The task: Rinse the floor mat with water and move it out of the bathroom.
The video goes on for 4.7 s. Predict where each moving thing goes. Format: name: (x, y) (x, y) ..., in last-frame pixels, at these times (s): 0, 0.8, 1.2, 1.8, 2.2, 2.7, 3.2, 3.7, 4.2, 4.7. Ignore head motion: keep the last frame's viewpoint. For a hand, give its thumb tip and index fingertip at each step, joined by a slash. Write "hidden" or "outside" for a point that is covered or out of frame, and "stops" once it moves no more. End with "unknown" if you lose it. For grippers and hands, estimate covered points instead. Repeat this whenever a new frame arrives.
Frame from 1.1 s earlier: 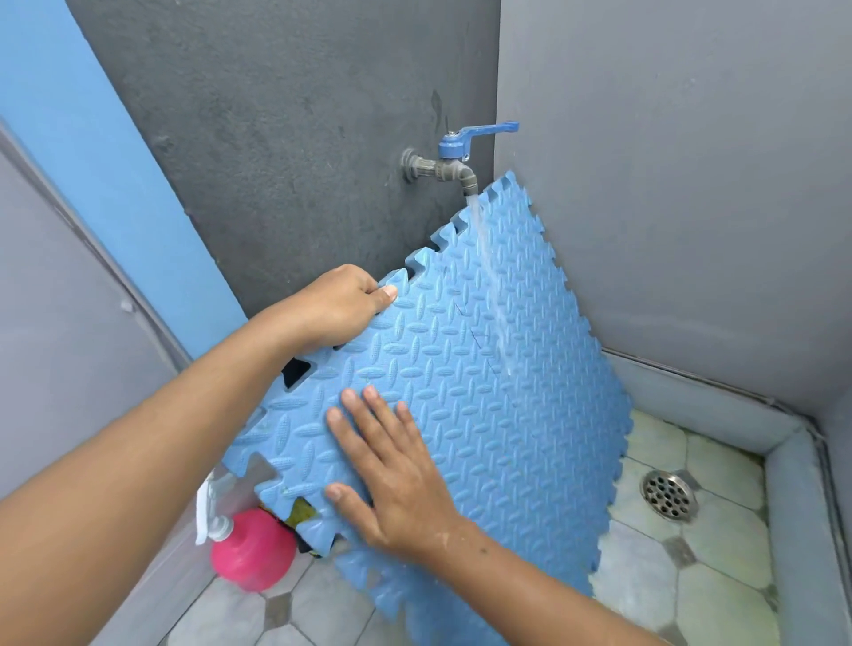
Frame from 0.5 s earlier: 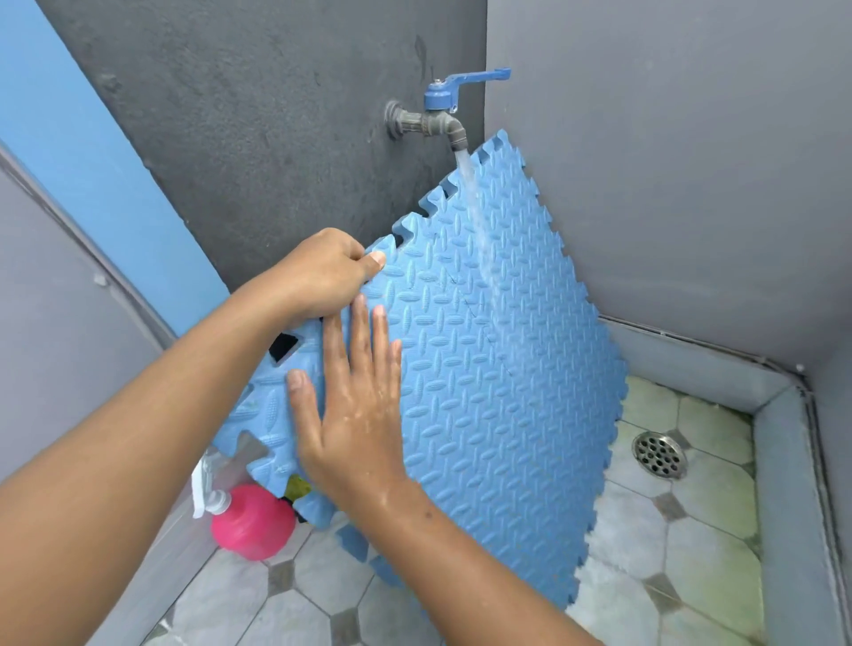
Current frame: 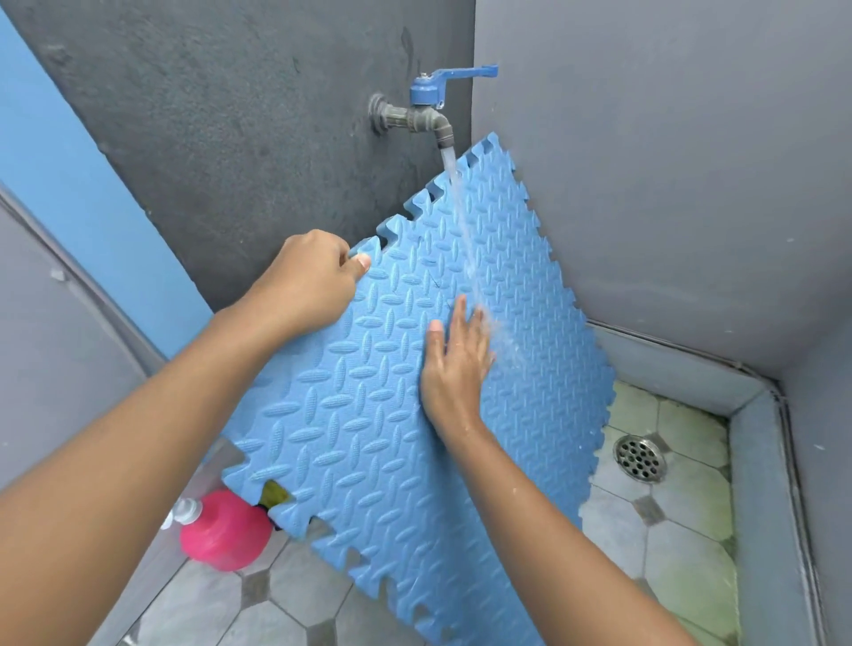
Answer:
blue foam floor mat: (446, 386) (437, 393) (451, 384) (451, 383) (446, 399) (456, 406) (458, 410) (462, 407) (479, 413) (521, 456)
blue faucet lever handle: (449, 76) (449, 76) (449, 76) (449, 76) (449, 76) (433, 87) (426, 90) (420, 88) (426, 73) (426, 73)
left hand: (367, 253)/(336, 282) (381, 264)/(347, 282) (368, 253)/(340, 278) (364, 254)/(330, 282) (361, 258)/(329, 283) (363, 258)/(335, 285) (361, 257)/(335, 285) (381, 278)/(346, 283) (404, 257)/(375, 260) unknown
right hand: (442, 326)/(465, 297) (496, 248)/(512, 248) (371, 447)/(383, 387) (322, 362)/(359, 308) (507, 443)/(533, 423) (454, 27)/(446, 119) (432, 74)/(459, 106) (419, 58)/(436, 109) (539, 161)/(475, 112) (846, 46)/(723, 70)

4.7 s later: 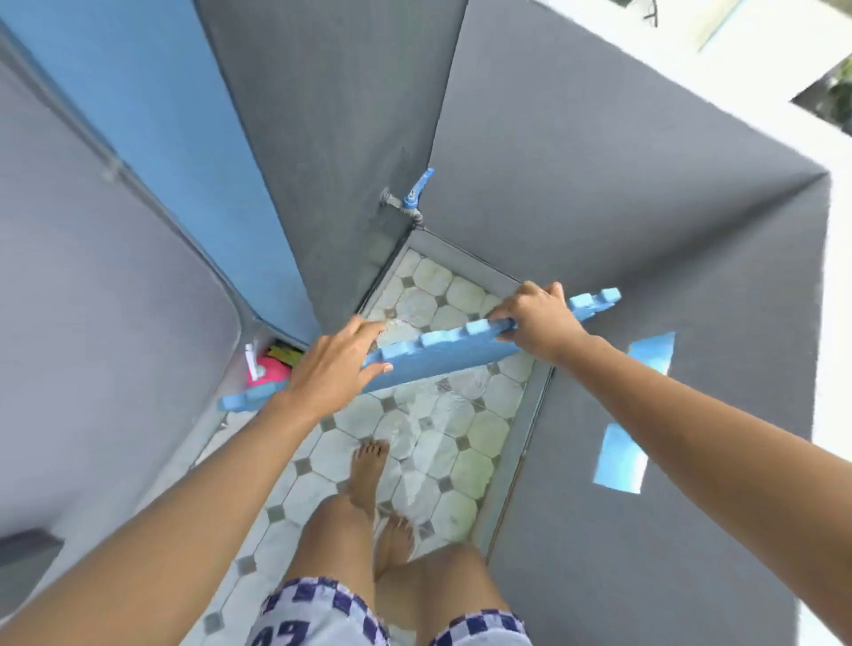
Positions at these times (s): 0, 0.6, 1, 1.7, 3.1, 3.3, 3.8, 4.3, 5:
blue foam floor mat: (437, 354) (248, 509) (203, 644) outside outside stops
black and yellow cloth: (284, 354) (284, 354) (284, 354) (284, 354) (284, 354) (284, 354) (284, 354) (287, 361) (309, 354)
left hand: (389, 366)/(381, 333) outside outside outside outside outside (223, 448)/(216, 452) (274, 383)/(247, 378) (239, 372)/(231, 358)
right hand: (503, 334)/(489, 324) (117, 580)/(110, 578) outside outside outside outside (281, 411)/(281, 417) (297, 387)/(297, 368) (312, 332)/(307, 339)

